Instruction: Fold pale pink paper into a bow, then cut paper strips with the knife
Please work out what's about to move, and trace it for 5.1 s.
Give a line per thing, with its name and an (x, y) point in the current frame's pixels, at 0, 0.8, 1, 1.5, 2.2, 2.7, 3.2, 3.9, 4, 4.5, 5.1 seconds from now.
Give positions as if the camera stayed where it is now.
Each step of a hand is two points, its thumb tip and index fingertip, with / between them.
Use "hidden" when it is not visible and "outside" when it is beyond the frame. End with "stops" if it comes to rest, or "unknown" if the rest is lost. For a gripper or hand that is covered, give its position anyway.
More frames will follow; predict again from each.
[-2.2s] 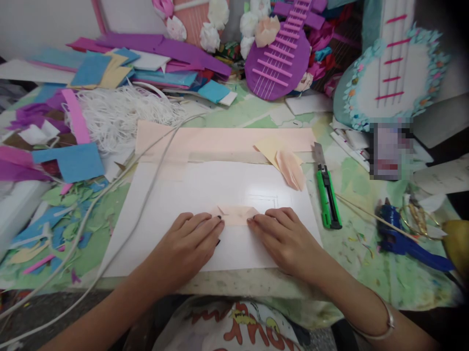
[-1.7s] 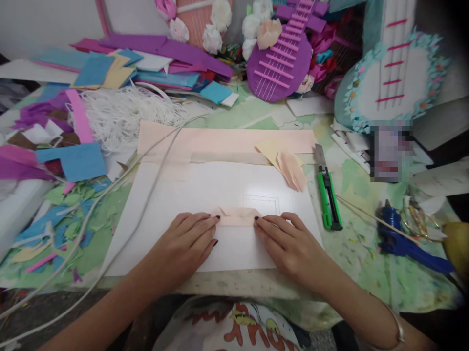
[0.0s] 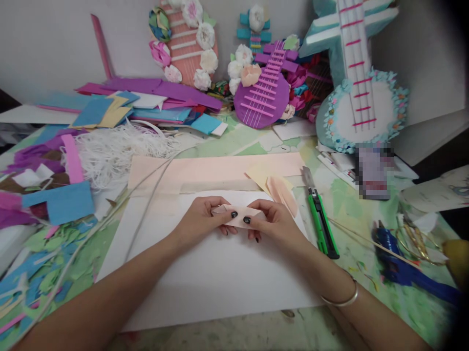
left hand: (238, 213)/(235, 216) (227, 216)/(230, 214) (227, 217)/(229, 216) (236, 211)/(232, 201) (234, 212)/(228, 210) (230, 206)/(230, 205) (226, 203)/(227, 195) (232, 205)/(225, 195) (231, 205)/(225, 196) (231, 205)/(225, 197) (233, 208)/(227, 200)
right hand: (243, 220)/(247, 218) (259, 224)/(255, 218) (261, 224)/(256, 217) (251, 215)/(253, 210) (249, 218)/(251, 209) (253, 212)/(255, 208) (257, 207)/(255, 204) (256, 208)/(256, 206) (259, 206)/(256, 206) (263, 200)/(254, 202) (251, 214)/(248, 210)

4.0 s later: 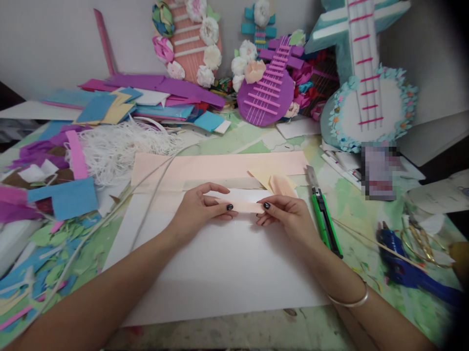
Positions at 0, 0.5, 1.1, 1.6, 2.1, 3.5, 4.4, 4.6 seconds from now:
left hand: (235, 204)/(228, 194) (234, 203)/(228, 195) (236, 206)/(230, 198) (238, 209)/(233, 208) (230, 207)/(229, 205) (237, 207)/(230, 199) (230, 201)/(227, 198) (237, 206)/(231, 199)
right hand: (262, 205)/(259, 204) (267, 199)/(257, 201) (254, 213)/(252, 209) (255, 216)/(256, 215) (257, 214)/(256, 212) (253, 216)/(250, 214) stops

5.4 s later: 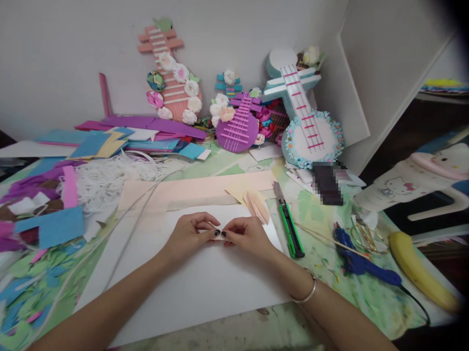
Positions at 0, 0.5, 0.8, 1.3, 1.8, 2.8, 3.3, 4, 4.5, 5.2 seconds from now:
pale pink folded paper piece: (218, 232) (225, 223) (233, 214) (230, 216) stops
pale pink paper rectangle: (153, 220) (153, 220) (156, 215) (197, 234) (198, 252) (200, 258) (202, 256) (202, 252) stops
left hand: (221, 231)/(217, 227) (193, 219)/(196, 213) (170, 233)/(168, 220) (196, 265)/(202, 246) (190, 259)/(197, 258) (183, 292)/(179, 293) (185, 287)/(193, 284) (179, 270)/(192, 282) (201, 261)/(203, 259) (201, 262)/(202, 261)
right hand: (223, 234)/(222, 236) (235, 217)/(232, 219) (247, 211)/(241, 203) (215, 259)/(204, 258) (217, 265)/(203, 252) (223, 264)/(208, 270) (223, 265)/(211, 266) (225, 264)/(212, 274) (217, 260)/(209, 258) (213, 258)/(209, 262)

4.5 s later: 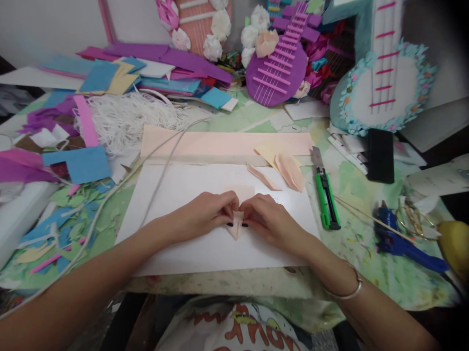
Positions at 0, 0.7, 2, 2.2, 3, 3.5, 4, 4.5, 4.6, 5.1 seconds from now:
left hand: (232, 218)/(235, 216) (232, 218)/(234, 218) (230, 229)/(234, 233) (229, 252)/(237, 235) (244, 284)/(239, 233) (244, 269)/(240, 236) (243, 267)/(240, 235) (243, 271)/(239, 242) (242, 273)/(238, 244) (235, 273)/(236, 239)
right hand: (249, 220)/(242, 216) (245, 217)/(242, 220) (246, 217)/(236, 224) (246, 217)/(237, 225) (246, 217)/(236, 225) (249, 219)/(247, 217) (262, 216)/(254, 214) (258, 235)/(244, 224) (258, 235)/(245, 225) (251, 261)/(237, 239)

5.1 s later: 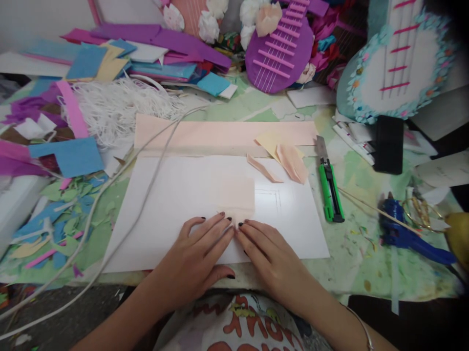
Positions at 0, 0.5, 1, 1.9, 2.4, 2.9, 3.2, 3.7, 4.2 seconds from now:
pale pink paper rectangle: (236, 202) (235, 202) (234, 202) (238, 212) (235, 216) (239, 212) (235, 215) (237, 213) (238, 213)
left hand: (234, 267)/(235, 232) (230, 264)/(233, 231) (212, 245)/(222, 220) (242, 266)/(241, 229) (216, 234)/(226, 233) (228, 240)/(235, 232) (216, 235)/(227, 240) (227, 223)/(234, 218) (231, 221)/(236, 219)
right hand: (251, 255)/(237, 233) (252, 256)/(234, 234) (253, 256)/(234, 235) (262, 238)/(250, 225) (255, 241)/(245, 231) (260, 229)/(249, 226) (263, 236)/(248, 234) (255, 223)/(242, 225) (248, 223)/(245, 226)

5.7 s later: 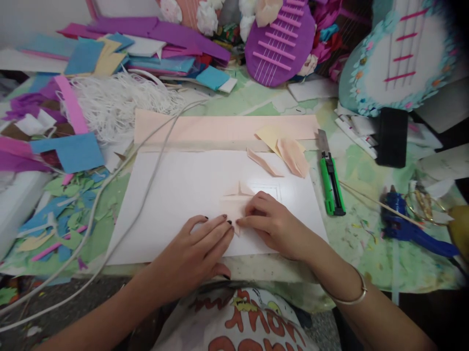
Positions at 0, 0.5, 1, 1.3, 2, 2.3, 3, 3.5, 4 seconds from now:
left hand: (232, 269)/(236, 235) (234, 284)/(239, 240) (244, 281)/(245, 235) (244, 281)/(244, 233) (243, 274)/(244, 232) (242, 270)/(245, 232) (240, 274)/(243, 239) (237, 265)/(238, 227) (219, 238)/(229, 228)
right hand: (251, 221)/(238, 226) (251, 221)/(238, 226) (251, 216)/(242, 215) (250, 215)/(242, 214) (252, 218)/(252, 210) (262, 215)/(261, 211) (258, 249)/(240, 233) (256, 248)/(238, 234) (250, 242)/(237, 235)

